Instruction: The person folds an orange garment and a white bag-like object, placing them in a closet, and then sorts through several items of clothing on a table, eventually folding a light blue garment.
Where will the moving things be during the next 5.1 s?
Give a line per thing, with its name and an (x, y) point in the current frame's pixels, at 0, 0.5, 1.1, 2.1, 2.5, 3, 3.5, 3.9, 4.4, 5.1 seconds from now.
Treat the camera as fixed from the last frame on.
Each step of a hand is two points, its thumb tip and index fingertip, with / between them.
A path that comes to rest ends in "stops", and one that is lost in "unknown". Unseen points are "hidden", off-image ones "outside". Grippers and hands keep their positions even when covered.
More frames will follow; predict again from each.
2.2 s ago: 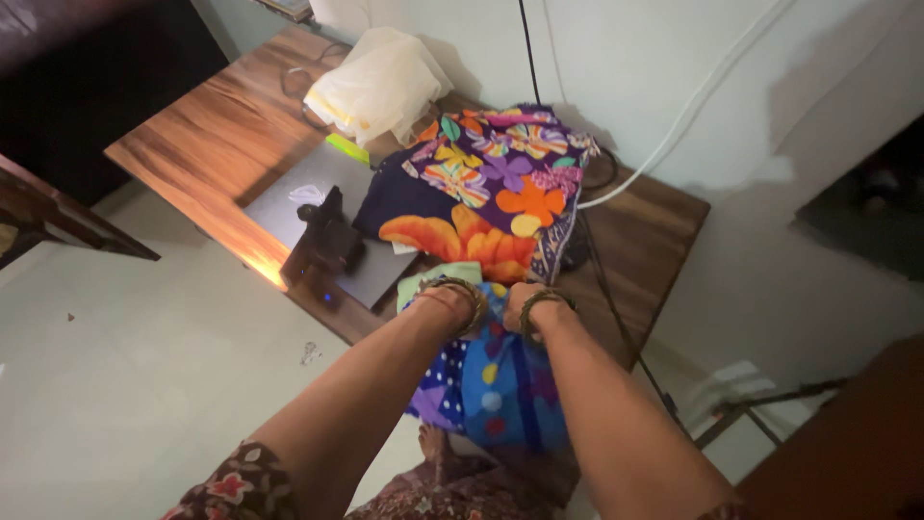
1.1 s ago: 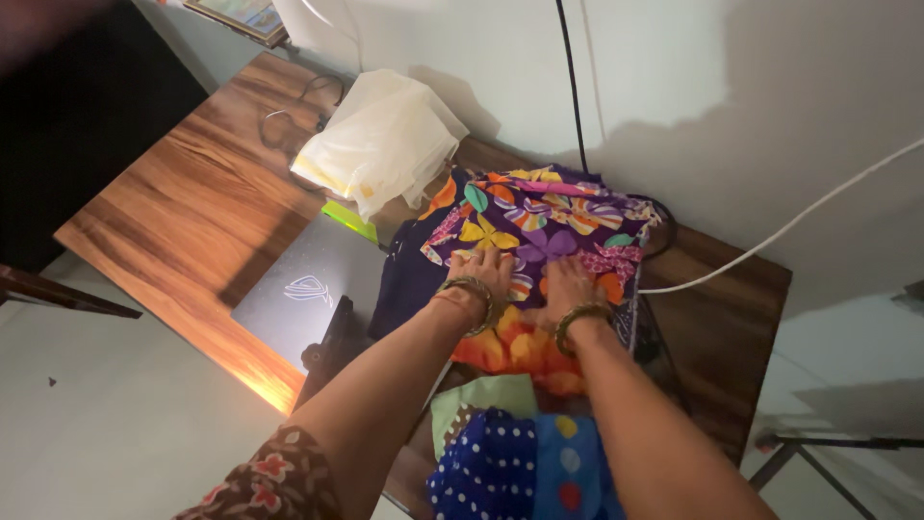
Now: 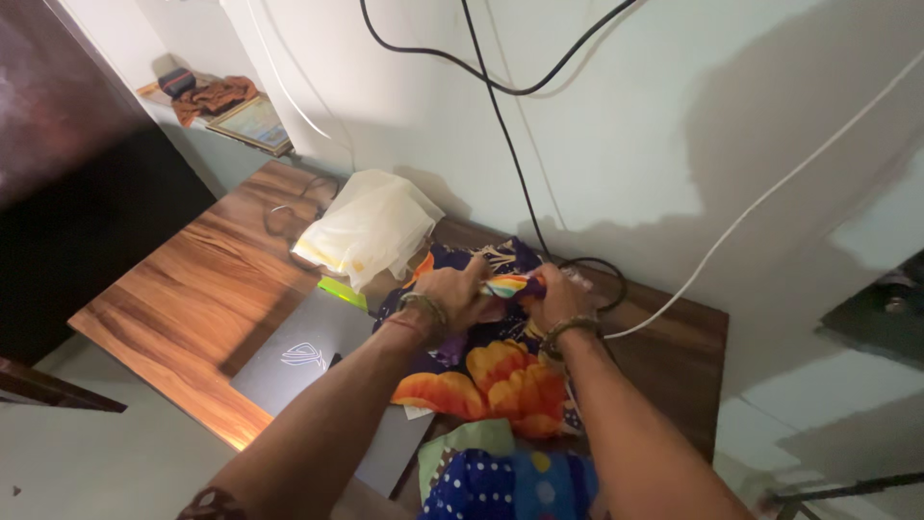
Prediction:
purple floral cloth: (498, 293) (501, 293) (517, 389) (511, 492) (503, 474) stops
navy cloth with orange flower: (484, 361) (484, 361) (484, 361) (484, 361) (484, 361) (478, 338) (477, 320) (488, 314) (488, 286) (525, 354)
left hand: (499, 303)/(480, 275) (465, 307)/(455, 282) (444, 439)/(451, 419) outside (483, 469)/(478, 462) (449, 432)/(440, 379) (438, 383)/(448, 347) (440, 332)/(442, 334) (476, 284)/(451, 259) (468, 319)/(465, 305)
right hand: (525, 297)/(536, 276) (558, 303)/(555, 286) (602, 420)/(581, 383) outside (549, 453)/(538, 450) (500, 388)/(496, 373) (483, 384)/(474, 355) (489, 367)/(488, 345) (539, 267)/(528, 247) (570, 321)/(566, 286)

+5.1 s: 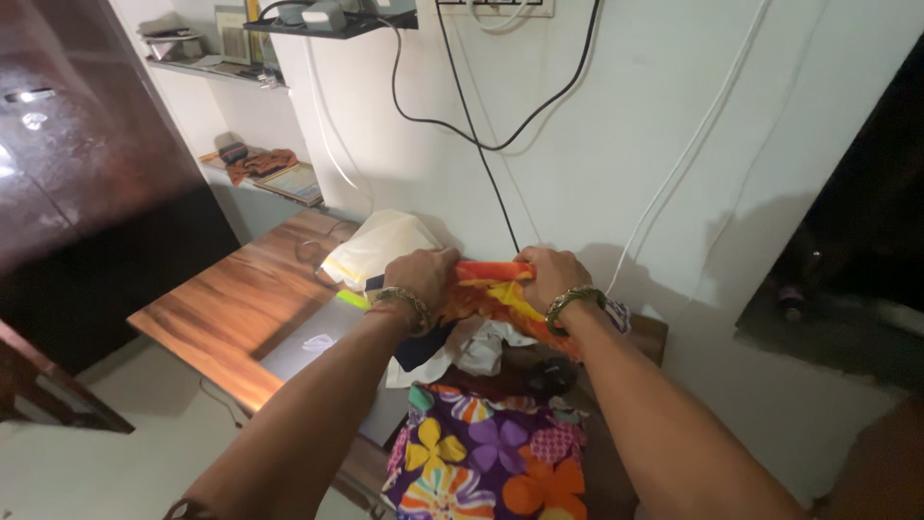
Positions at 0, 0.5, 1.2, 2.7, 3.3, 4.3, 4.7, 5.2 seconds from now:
navy cloth with orange flower: (488, 300) (500, 329) (497, 458) (498, 487) (481, 474) stops
white cloth: (469, 350) (469, 350) (469, 350) (469, 350) (469, 315) (479, 307) (488, 302) (496, 287)
left hand: (451, 275)/(449, 269) (463, 339)/(459, 308) outside/(453, 516) outside/(478, 418) (461, 370)/(459, 357) (458, 334)/(437, 320) (470, 319)/(460, 310) (498, 300)/(505, 280)
right hand: (519, 282)/(517, 261) (537, 326)/(531, 304) outside/(521, 512) (497, 497)/(487, 413) (496, 376)/(492, 365) (488, 351)/(484, 341) (501, 339)/(506, 336) (502, 271)/(506, 274)

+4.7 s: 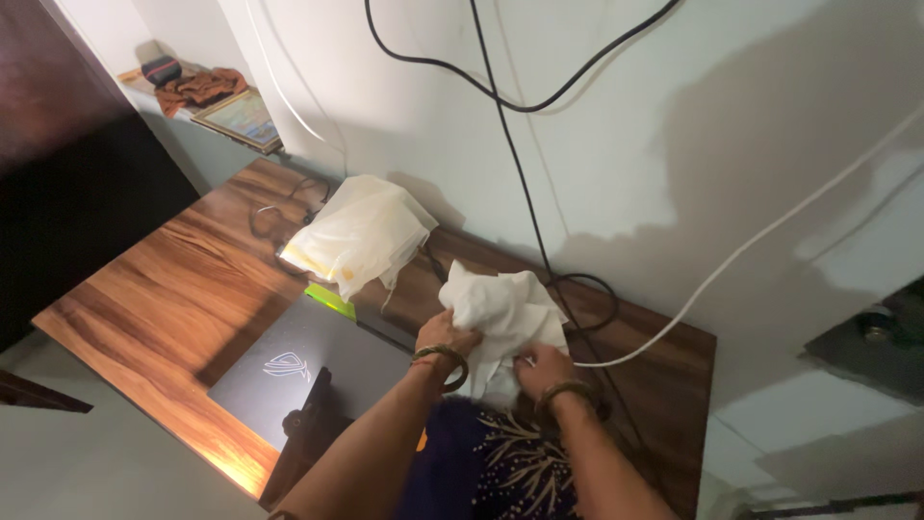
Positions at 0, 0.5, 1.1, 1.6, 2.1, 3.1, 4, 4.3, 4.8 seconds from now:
navy cloth with orange flower: (484, 465) (484, 465) (484, 465) (484, 465) (484, 465) (519, 464) (513, 472) (517, 451) (483, 388)
white cloth: (502, 321) (518, 322) (535, 408) outside outside outside outside outside (482, 509)
left hand: (478, 336)/(462, 318) (527, 351)/(534, 314) (488, 367)/(497, 354) (502, 518)/(496, 493) outside outside outside outside outside/(370, 505)
right hand: (516, 363)/(521, 352) (530, 302)/(531, 296) (582, 374)/(567, 369) (571, 485)/(563, 472) outside/(568, 509) outside outside outside outside

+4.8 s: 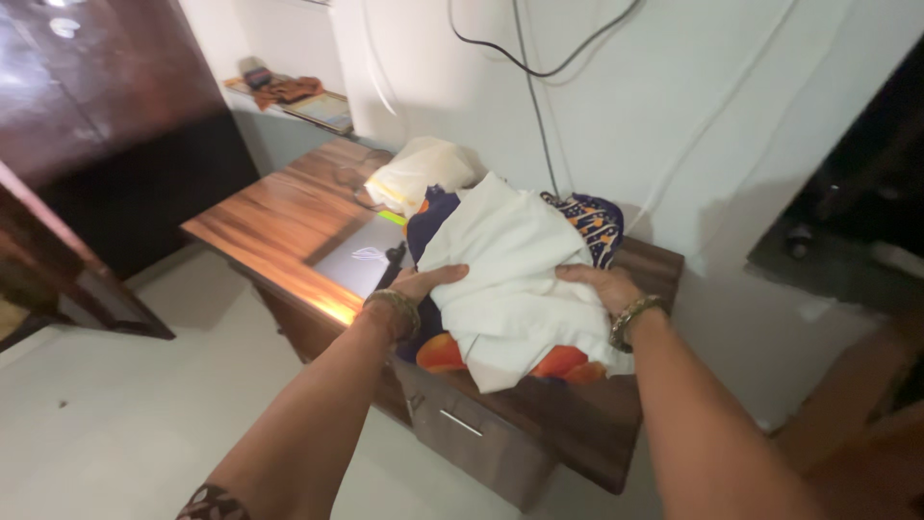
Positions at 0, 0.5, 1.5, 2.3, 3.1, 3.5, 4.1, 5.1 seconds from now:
purple floral cloth: hidden hidden (10, 260) outside outside outside outside hidden
navy cloth with orange flower: (508, 274) (361, 222) outside outside outside outside outside outside
white cloth: (513, 277) (382, 216) outside outside outside outside outside outside
blue polka-dot cloth: hidden (435, 327) (105, 471) outside outside outside outside outside
left hand: (461, 271)/(447, 267) (315, 219)/(298, 225) outside outside outside outside outside outside
right hand: (561, 272)/(560, 275) (434, 194)/(431, 195) outside outside outside outside outside outside

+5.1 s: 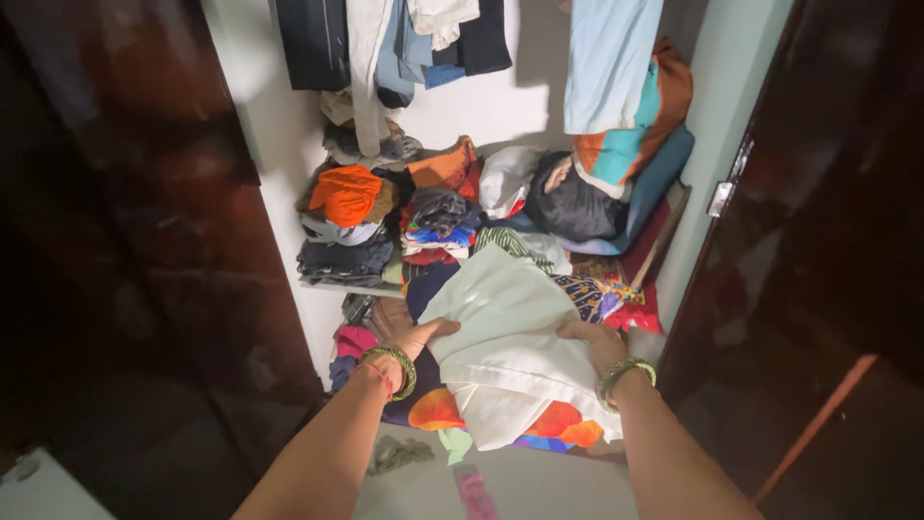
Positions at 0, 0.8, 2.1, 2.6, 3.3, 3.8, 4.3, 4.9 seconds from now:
purple floral cloth: hidden hidden (600, 148) (573, 190) (573, 196) (556, 206) stops
navy cloth with orange flower: (498, 350) (492, 258) (525, 164) (513, 205) (520, 206) (494, 213) stops
white cloth: (508, 342) (497, 244) (525, 153) (515, 193) (515, 205) (519, 217) (522, 226) (528, 230)
blue polka-dot cloth: (543, 442) (522, 325) (540, 216) hidden hidden hidden hidden hidden
light green cloth: (455, 443) (463, 327) (496, 216) hidden hidden hidden hidden hidden
left hand: (454, 325)/(441, 327) (462, 241)/(458, 249) (505, 154)/(506, 163) (493, 194)/(486, 199) (505, 212)/(488, 173) (502, 223)/(512, 203) (501, 231)/(511, 217) (507, 234)/(513, 220)
right hand: (565, 329)/(558, 329) (545, 246)/(540, 249) (566, 157)/(566, 164) (549, 201)/(548, 206) (546, 225)/(567, 213) (514, 212)/(526, 204) (509, 221)/(525, 216) (512, 222)/(527, 216)

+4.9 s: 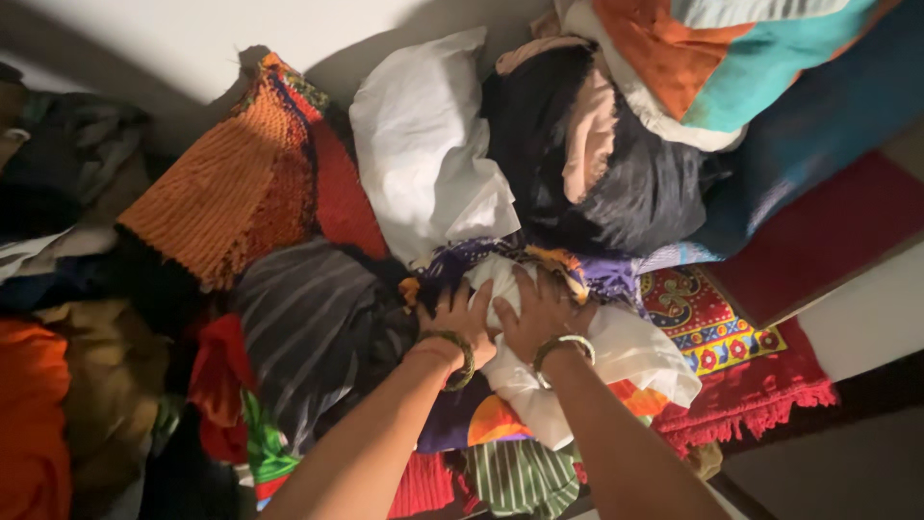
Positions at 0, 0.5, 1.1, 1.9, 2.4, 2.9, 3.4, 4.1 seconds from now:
left hand: (495, 334)/(487, 281) (442, 324)/(420, 266) (330, 396)/(345, 340) (369, 414)/(361, 350) (519, 480)/(531, 376) outside outside unknown
right hand: (498, 305)/(520, 265) (498, 301)/(514, 271) (325, 389)/(343, 348) (371, 431)/(379, 393) (610, 474)/(614, 419) outside outside unknown

